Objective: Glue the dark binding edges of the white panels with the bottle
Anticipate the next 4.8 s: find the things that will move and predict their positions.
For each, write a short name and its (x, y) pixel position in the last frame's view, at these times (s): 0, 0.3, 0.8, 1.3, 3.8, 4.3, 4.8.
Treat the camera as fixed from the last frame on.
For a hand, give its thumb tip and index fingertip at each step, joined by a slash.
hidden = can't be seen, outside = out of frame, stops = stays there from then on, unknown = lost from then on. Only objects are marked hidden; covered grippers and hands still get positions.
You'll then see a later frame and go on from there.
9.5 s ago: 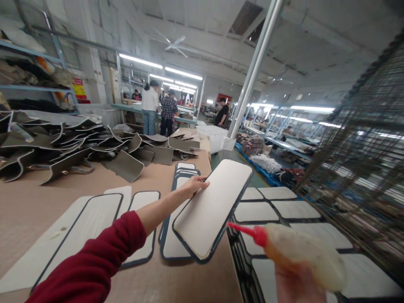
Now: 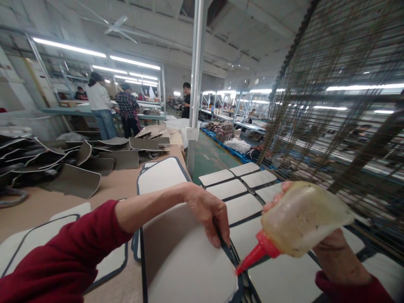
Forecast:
glue squeeze bottle with red nozzle: (299, 219) (301, 220) (308, 218) (302, 214) hidden (292, 225) (289, 216)
white panel with dark binding: (177, 240) (177, 242) (172, 231) (168, 228) (150, 223) (160, 230) (166, 229)
left hand: (214, 272)/(223, 262) (216, 266)/(224, 259) (212, 240)/(216, 237) (210, 218)/(212, 219) (187, 181)/(191, 186) (189, 181)/(192, 181) (190, 178)/(191, 179)
right hand: (316, 212)/(286, 189) (314, 221)/(290, 187) (306, 225)/(301, 202) (298, 218)/(300, 193) unknown

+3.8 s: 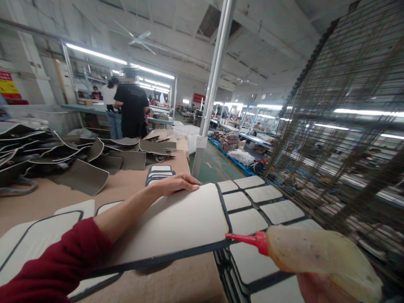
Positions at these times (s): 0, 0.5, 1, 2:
glue squeeze bottle with red nozzle: hidden (310, 250) (306, 240) (289, 243)
white panel with dark binding: (161, 229) (170, 238) (175, 238) (178, 239)
left hand: (201, 190)/(203, 195) (202, 190)/(202, 189) (203, 187)/(202, 188) (205, 181)/(201, 185)

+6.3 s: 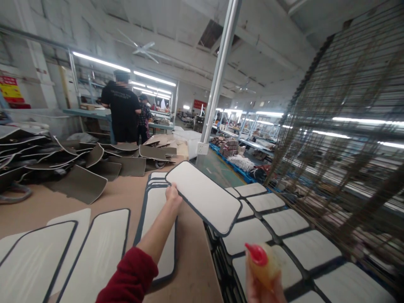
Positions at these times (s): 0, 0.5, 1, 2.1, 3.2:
glue squeeze bottle with red nozzle: (263, 263) (243, 242) (239, 238) (314, 237) (303, 235)
white panel with dark binding: hidden (226, 219) (215, 221) (186, 234) (171, 242)
right hand: (278, 262)/(265, 252) (254, 244)/(246, 234) (246, 237)/(239, 229) (317, 237)/(312, 224) (304, 240)/(298, 210)

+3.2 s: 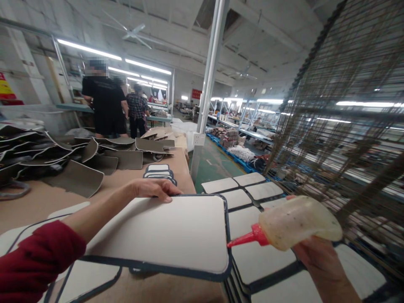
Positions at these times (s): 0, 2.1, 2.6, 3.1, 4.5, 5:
glue squeeze bottle with red nozzle: (295, 222) (298, 244) hidden hidden (282, 259) hidden
white panel with dark binding: (161, 233) (174, 232) (176, 232) (181, 231) (197, 220) (201, 216)
left hand: (176, 204)/(186, 208) (180, 206)/(192, 199) (182, 205)/(193, 199) (183, 202)/(194, 196) (195, 191)/(201, 189) (200, 189)/(202, 185)
right hand: (296, 228)/(292, 198) (289, 245)/(304, 237) unknown

